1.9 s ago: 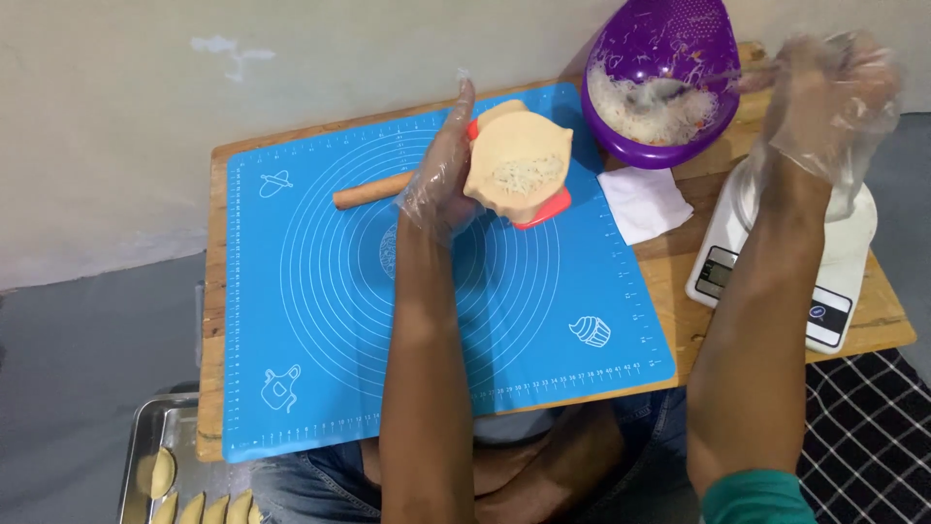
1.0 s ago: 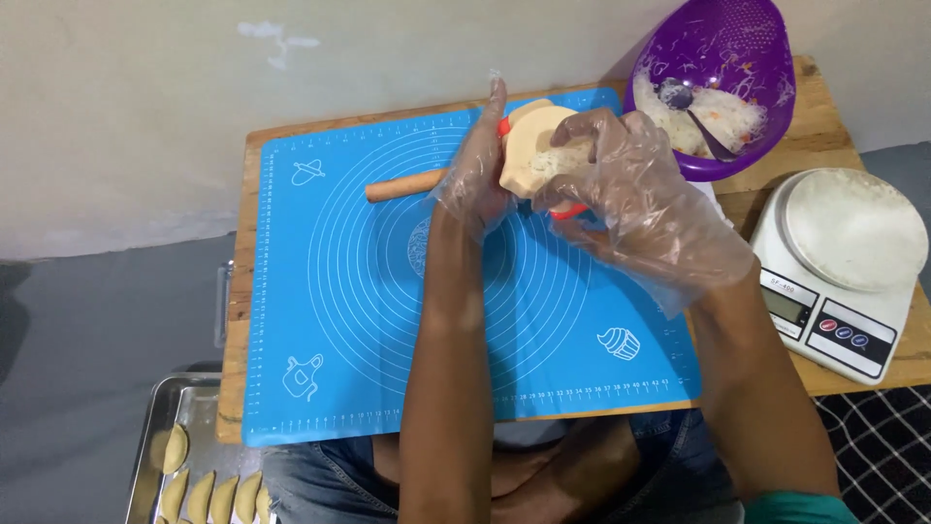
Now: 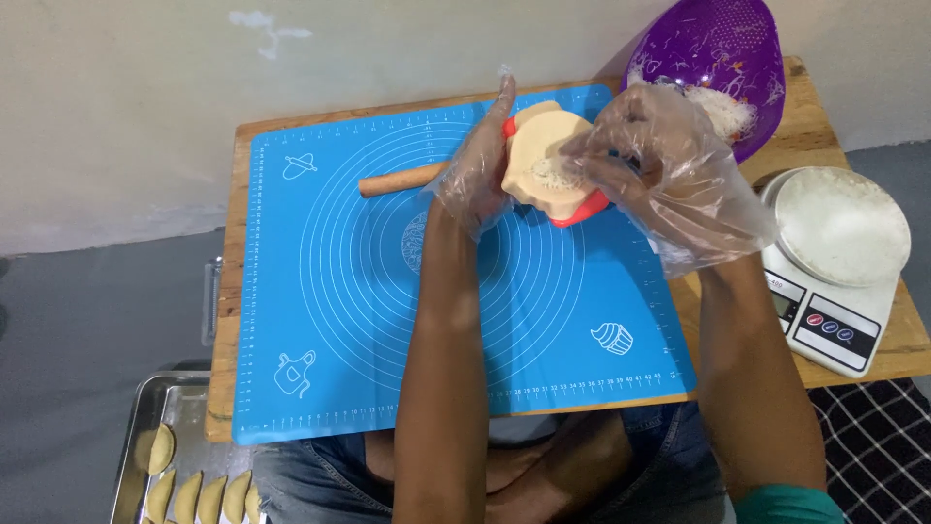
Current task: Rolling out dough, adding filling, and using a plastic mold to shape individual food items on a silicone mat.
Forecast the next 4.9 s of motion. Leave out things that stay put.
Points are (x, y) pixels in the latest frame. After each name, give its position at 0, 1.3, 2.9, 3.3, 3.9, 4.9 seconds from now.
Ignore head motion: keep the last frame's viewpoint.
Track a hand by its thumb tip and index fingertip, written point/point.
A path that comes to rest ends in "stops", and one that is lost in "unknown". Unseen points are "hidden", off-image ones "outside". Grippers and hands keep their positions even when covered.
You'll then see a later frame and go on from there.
red plastic dumpling mold: (579, 208) (551, 180) (572, 229) stops
filled dough wrapper: (550, 162) (517, 141) (559, 178) stops
left hand: (507, 73)/(550, 129) (445, 71)/(518, 95) (526, 77)/(552, 157) (531, 73)/(535, 160) (532, 80)/(563, 153) (532, 81)/(564, 154)
right hand: (568, 165)/(586, 138) (583, 219)/(607, 225) (617, 165)/(594, 140) (613, 178)/(585, 164) (619, 174)/(574, 147) (632, 188)/(586, 157)

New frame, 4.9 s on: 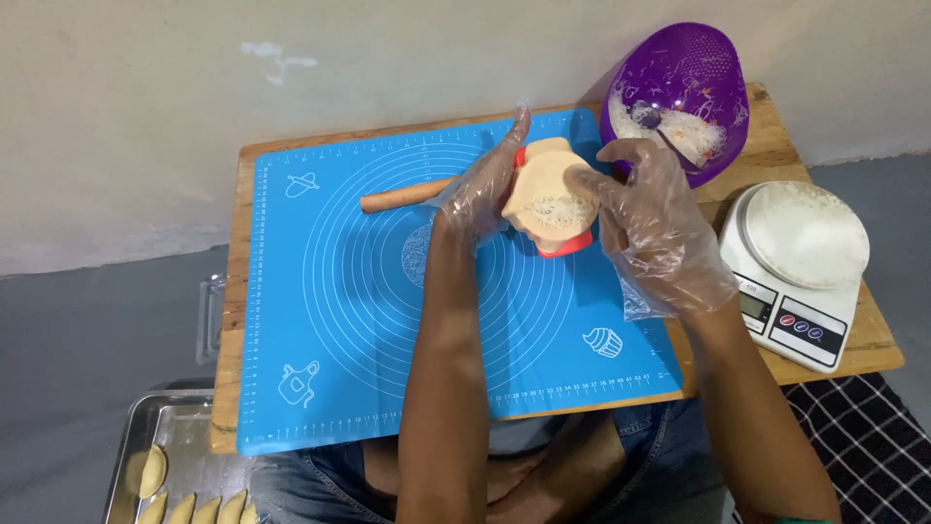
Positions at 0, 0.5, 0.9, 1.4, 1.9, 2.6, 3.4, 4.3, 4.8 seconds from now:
red plastic dumpling mold: (564, 243) (564, 245) (564, 244) (565, 246) (562, 249) (550, 253) (542, 254) (596, 218) (732, 225)
filled dough wrapper: (551, 194) (551, 195) (552, 196) (553, 198) (555, 200) (547, 197) (542, 193) (572, 167) (688, 175)
left hand: (522, 105)/(552, 170) (523, 105)/(557, 161) (525, 106)/(555, 167) (531, 109)/(554, 171) (530, 105)/(550, 170) (529, 103)/(542, 171) (529, 106)/(533, 177) (525, 78)/(570, 139) (636, 100)/(672, 118)
right hand: (615, 200)/(573, 172) (607, 207)/(578, 190) (620, 206)/(592, 194) (592, 220)/(594, 194) (613, 192)/(617, 189) (567, 228)/(540, 212) (556, 239)/(515, 214) (748, 154)/(754, 130) (803, 249)/(747, 198)

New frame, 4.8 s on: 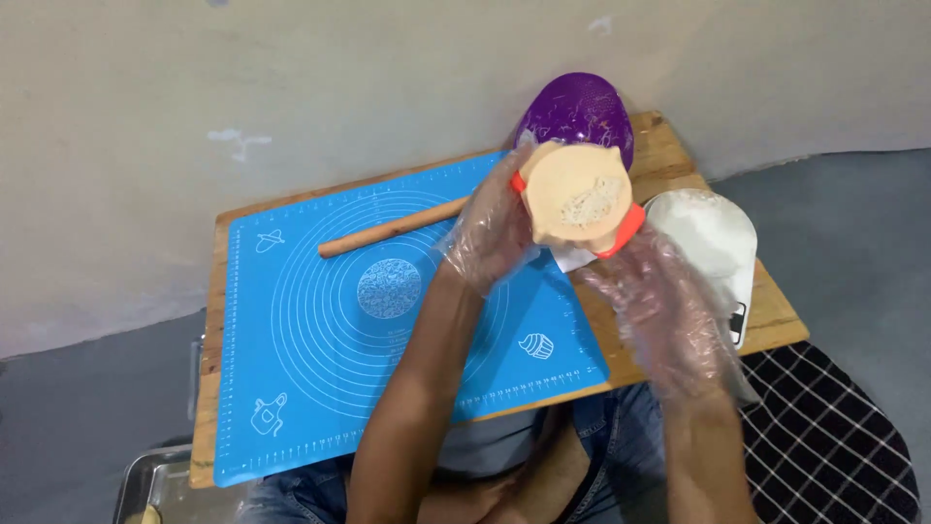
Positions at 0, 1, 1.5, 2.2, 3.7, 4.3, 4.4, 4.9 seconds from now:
red plastic dumpling mold: (618, 230) (494, 381) (494, 393) (465, 401) (453, 481) (464, 506) (467, 513) (454, 501)
filled dough wrapper: (576, 194) (492, 362) (490, 372) (459, 390) (459, 479) (456, 483) (472, 478) (447, 486)
left hand: (525, 140)/(562, 150) (463, 377)/(476, 327) (476, 415)/(492, 358) (443, 394)/(440, 386) (420, 496)/(418, 464) outside/(446, 470) (449, 504)/(460, 478) (434, 467)/(436, 439)
right hand: (659, 242)/(630, 206) (508, 389)/(508, 372) (505, 400)/(506, 378) (445, 447)/(467, 394) (476, 504)/(462, 430) (476, 506)/(455, 425) (471, 508)/(452, 427) (469, 520)/(450, 432)

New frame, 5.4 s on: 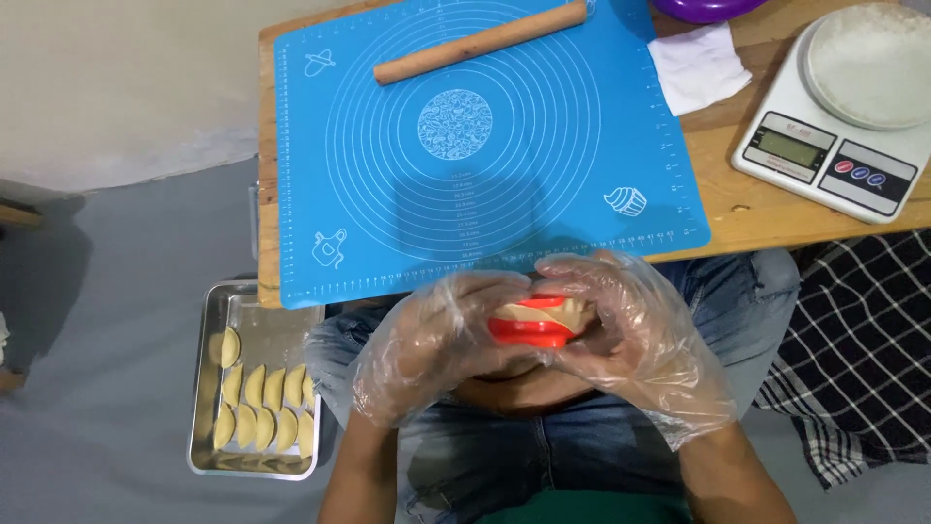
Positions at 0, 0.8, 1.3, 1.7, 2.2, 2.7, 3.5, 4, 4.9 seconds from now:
red plastic dumpling mold: (532, 325) (507, 317) (505, 323) (505, 323) (509, 319) (506, 329) (505, 311) (510, 303) (513, 328)
filled dough wrapper: (538, 313) (508, 307) (507, 307) (504, 303) (508, 305) (508, 320) (506, 302) (518, 285) (520, 316)
left hand: (532, 353)/(519, 273) (501, 336)/(479, 282) (492, 329)/(478, 283) (491, 326)/(475, 279) (491, 340)/(480, 283) (496, 351)/(491, 300) (494, 325)/(485, 279) (488, 275)/(490, 266) (479, 297)/(475, 287)
right hand: (535, 349)/(542, 271) (555, 339)/(554, 315) (574, 315)/(568, 304) (562, 328)/(556, 322) (577, 321)/(566, 304) (549, 344)/(552, 313) (561, 319)/(570, 289) (519, 344)/(535, 283) (508, 350)/(517, 291)

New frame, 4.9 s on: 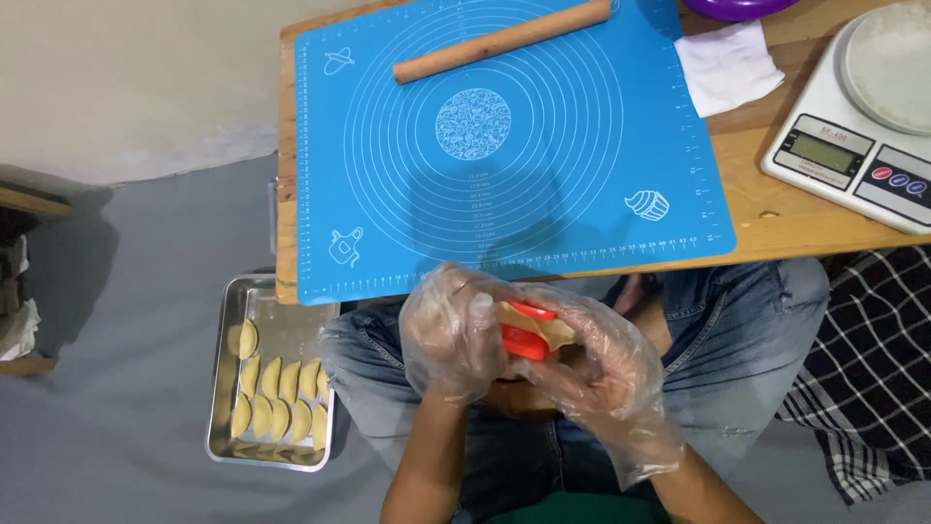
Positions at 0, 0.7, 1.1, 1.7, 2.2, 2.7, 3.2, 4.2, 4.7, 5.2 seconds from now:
red plastic dumpling mold: (525, 333) (520, 321) (518, 309) (526, 307) (519, 317) (521, 319) (514, 318) (526, 244) (526, 209) (539, 202)
filled dough wrapper: (532, 322) (516, 309) (514, 294) (529, 294) (522, 308) hidden hidden hidden hidden hidden
strip of excess dough: hidden hidden hidden hidden hidden hidden (564, 316) (676, 337) (854, 408) hidden
left hand: (492, 301)/(487, 292) (464, 285)/(452, 265) (453, 269)/(479, 254) (529, 336)/(526, 278) (503, 330)/(504, 284) (531, 339)/(536, 295) (517, 336)/(521, 302) (512, 215)/(520, 213) (522, 169)/(487, 214) (791, 364)/(763, 383)
right hand: (519, 355)/(531, 295) (509, 350)/(517, 299) (524, 334)/(539, 287) (548, 348)/(550, 262) (541, 321)/(540, 304) (539, 320)/(532, 298) (584, 319)/(575, 303) (670, 319)/(664, 316) (864, 403)/(866, 386) (768, 438)/(812, 440)

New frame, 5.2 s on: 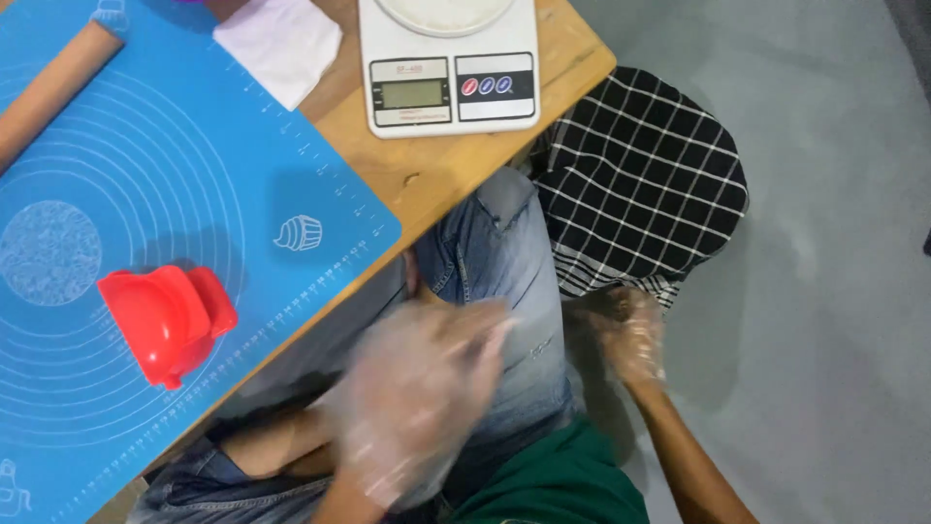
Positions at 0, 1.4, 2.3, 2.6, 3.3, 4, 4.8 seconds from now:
red plastic dumpling mold: (167, 320) (167, 320) (167, 320) (167, 320) (168, 322) (212, 425) (252, 444)
filled dough wrapper: hidden hidden hidden hidden hidden (171, 451) (208, 485)
black checkered cloth: (640, 189) (642, 164) (632, 201) stops
left hand: (493, 321)/(494, 342) (635, 207)/(622, 199) (579, 337)/(583, 336) (592, 348)/(583, 354) (169, 351)/(123, 387) outside/(99, 449) (25, 519)/(120, 431)
right hand: (582, 317)/(611, 295) (624, 258)/(626, 264) (623, 335)/(625, 335) (636, 330)/(647, 327) (131, 331)/(167, 293) (238, 445)/(236, 361) (179, 417)/(225, 404)

